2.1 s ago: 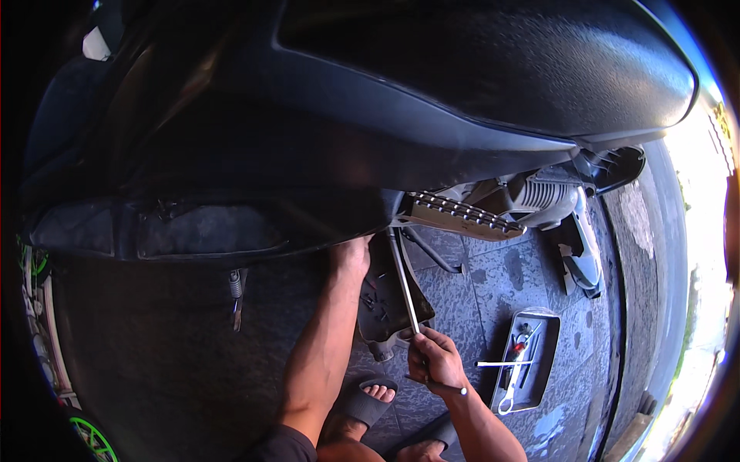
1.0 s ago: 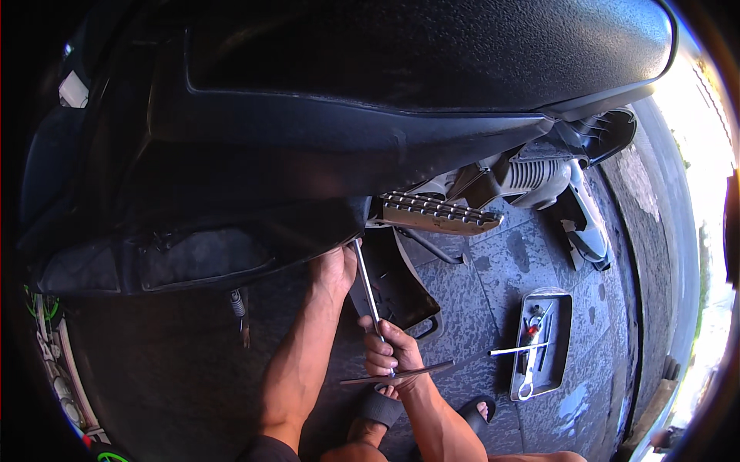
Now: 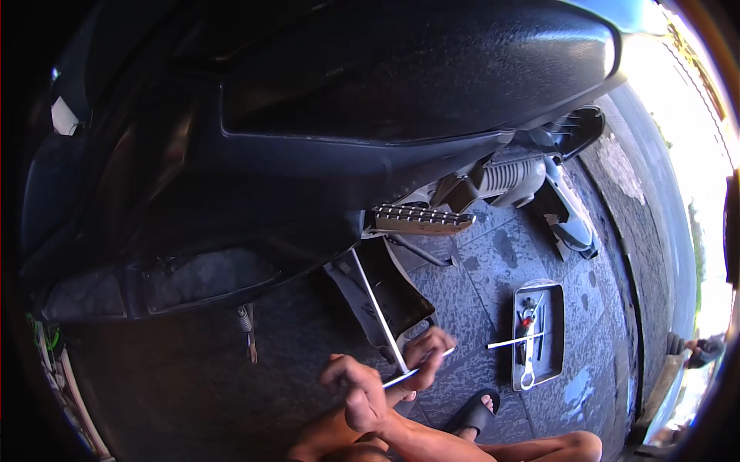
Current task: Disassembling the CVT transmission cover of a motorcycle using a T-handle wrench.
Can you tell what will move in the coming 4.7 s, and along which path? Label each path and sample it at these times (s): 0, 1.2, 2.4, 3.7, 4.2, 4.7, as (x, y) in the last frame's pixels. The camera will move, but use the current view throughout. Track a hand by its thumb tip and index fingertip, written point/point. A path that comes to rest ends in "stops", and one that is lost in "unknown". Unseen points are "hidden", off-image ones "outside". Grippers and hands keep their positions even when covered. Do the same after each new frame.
long steel T-handle wrench: (380, 314) (356, 307) (374, 293) (352, 304) (376, 296) (494, 332)
left hand: (440, 354)/(443, 352) (376, 328)/(376, 342) (367, 251)/(370, 252) (320, 232)/(330, 234) (333, 222)/(342, 222) (344, 263)/(342, 259)
right hand: (345, 393)/(335, 387) (368, 392)/(373, 361) (378, 322)/(375, 321) (361, 329)/(353, 329) (384, 326)/(386, 328) (494, 352)/(489, 351)

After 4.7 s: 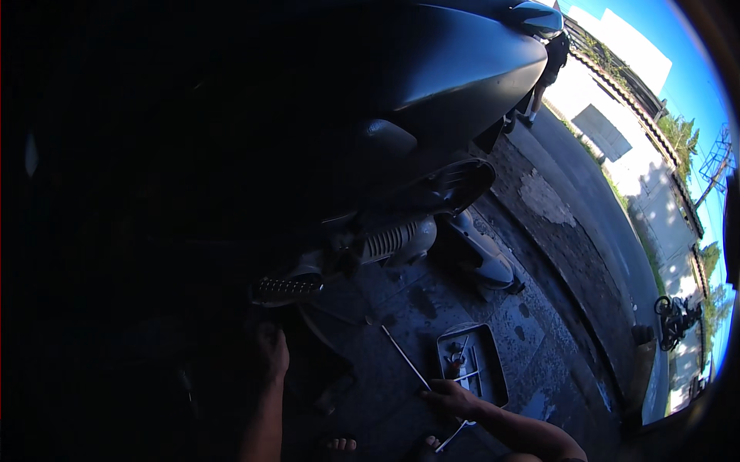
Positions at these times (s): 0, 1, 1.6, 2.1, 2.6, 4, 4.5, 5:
long steel T-handle wrench: (421, 377) (387, 356) (327, 352) (331, 352) (322, 350) stops
left hand: (274, 327)/(274, 324) (278, 282)/(288, 274) (286, 285)/(293, 291) (296, 322)/(304, 318) (365, 398)/(354, 393) (337, 353)/(334, 363) (306, 322)/(317, 335) (298, 306)/(308, 316)
right hand: (423, 393)/(421, 394) (403, 377)/(391, 370) (339, 365)/(325, 354) (340, 360)/(322, 355) (330, 361)/(320, 355) (411, 362)/(407, 359) (322, 374)/(320, 380) (319, 375)/(326, 378)

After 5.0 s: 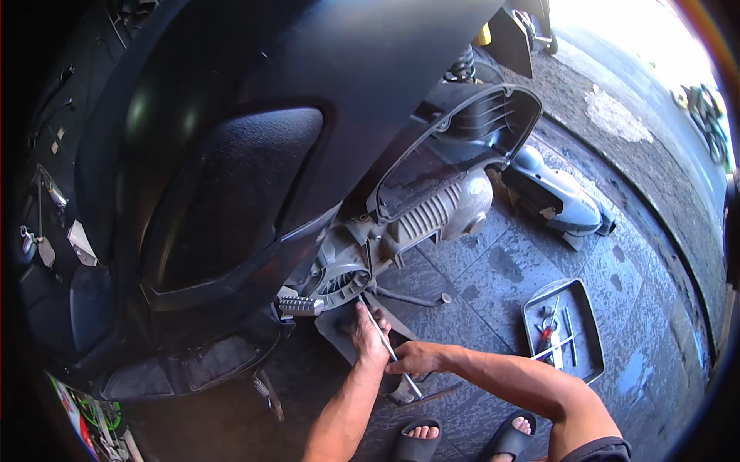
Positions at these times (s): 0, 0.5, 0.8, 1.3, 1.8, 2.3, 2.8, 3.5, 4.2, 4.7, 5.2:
long steel T-handle wrench: (390, 348) (388, 348) (428, 353) (546, 390) (571, 382) (564, 363) (579, 345) (414, 325) (398, 318) (415, 316) (418, 333)
left hand: (359, 301)/(372, 309) (346, 283)/(356, 284) (356, 285)/(363, 291) (360, 365)/(364, 374) (405, 370)/(406, 381) (409, 324)/(403, 319) (419, 255)/(414, 247) (383, 277)/(389, 278) (369, 276)/(375, 279) (421, 381)/(416, 371) (440, 354)/(442, 361)
right hand: (387, 370)/(397, 370) (391, 368)/(403, 368) (438, 375)/(443, 375) (544, 414)/(541, 409) (568, 403)/(563, 400) (555, 390)/(554, 380) (579, 370)/(575, 362) (442, 334)/(425, 336) (418, 328)/(407, 331) (421, 323)/(407, 329) (449, 372)/(434, 372)

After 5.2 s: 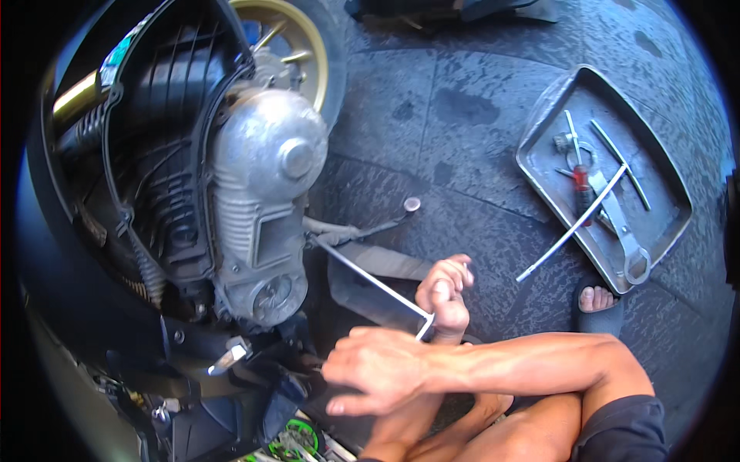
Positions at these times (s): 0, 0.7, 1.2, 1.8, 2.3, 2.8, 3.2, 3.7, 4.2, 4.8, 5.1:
long steel T-handle wrench: (376, 283) (371, 281) (365, 284) (367, 283) (368, 283) (380, 229) (377, 217) (375, 202) (392, 206) (386, 200) (388, 207)
left hand: (419, 289)/(428, 295) (393, 282)/(412, 298) (356, 268)/(377, 288) (345, 264)/(366, 270) (324, 256)/(352, 259) (330, 207)/(363, 206) (323, 194)/(355, 193) (332, 190)/(365, 189) (473, 230)/(469, 244) (413, 212)/(435, 208) (408, 213)/(430, 223)
right hand: (324, 393)/(340, 377) (448, 315)/(444, 292) (482, 337)/(489, 332) (488, 305)/(480, 296) (487, 308)/(479, 299) (451, 295)/(461, 271) (433, 252)/(437, 263) (432, 228)/(444, 241) (475, 118)/(416, 167) (464, 231)/(462, 220) (482, 236)/(469, 212)

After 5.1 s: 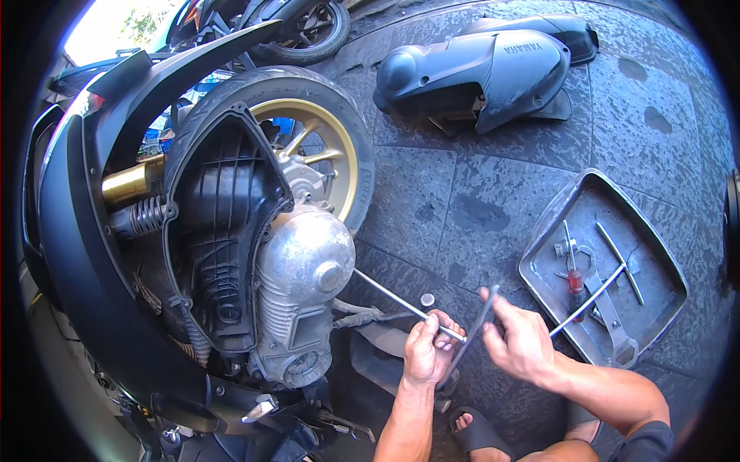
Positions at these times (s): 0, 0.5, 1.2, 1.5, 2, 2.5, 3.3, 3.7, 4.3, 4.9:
long steel T-handle wrench: (414, 310) (415, 311) (412, 315) (408, 316) (406, 318) (428, 275) (418, 251) (417, 253) (431, 251) (407, 248)
smaller steel T-handle wrench: (590, 300) (590, 300) (598, 314) (603, 311) (599, 317) stops
left hand: (430, 315)/(446, 324) (422, 310)/(438, 321) (404, 298)/(418, 299) (378, 298)/(401, 300) (374, 296)/(400, 298) (380, 253)/(412, 259) (370, 233)/(404, 233) (372, 240)/(415, 235) (497, 269)/(491, 297) (445, 262)/(468, 263)
right hand: (483, 341)/(475, 322) (494, 381)/(493, 371) (534, 384)/(543, 381) (522, 380)/(534, 380) (511, 376)/(524, 370) (502, 336)/(494, 318) (489, 281)/(482, 282) (484, 290)/(485, 286) (484, 220)/(477, 203) (476, 305)/(467, 278)

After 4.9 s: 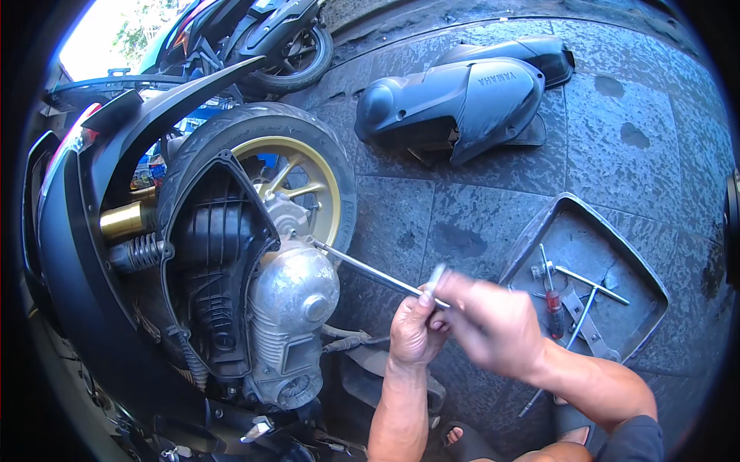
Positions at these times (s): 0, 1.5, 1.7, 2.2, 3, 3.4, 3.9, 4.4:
long steel T-handle wrench: (387, 280) (387, 293) (396, 296) (359, 301) (348, 303) (367, 289) (339, 322) (343, 314)
left hand: (423, 290)/(446, 289) (368, 276)/(393, 284) (375, 276)/(400, 289) (326, 283)/(357, 293) (356, 323)/(401, 317) (447, 318)/(447, 341) (366, 332)/(393, 324) (347, 298)/(375, 313)
right hand: (453, 329)/(443, 305) (498, 383)/(506, 379) (500, 382)/(508, 377) (479, 353)/(480, 341) (405, 338)/(409, 342) (413, 238)/(383, 246) (415, 354)/(423, 319) (495, 373)/(503, 371)

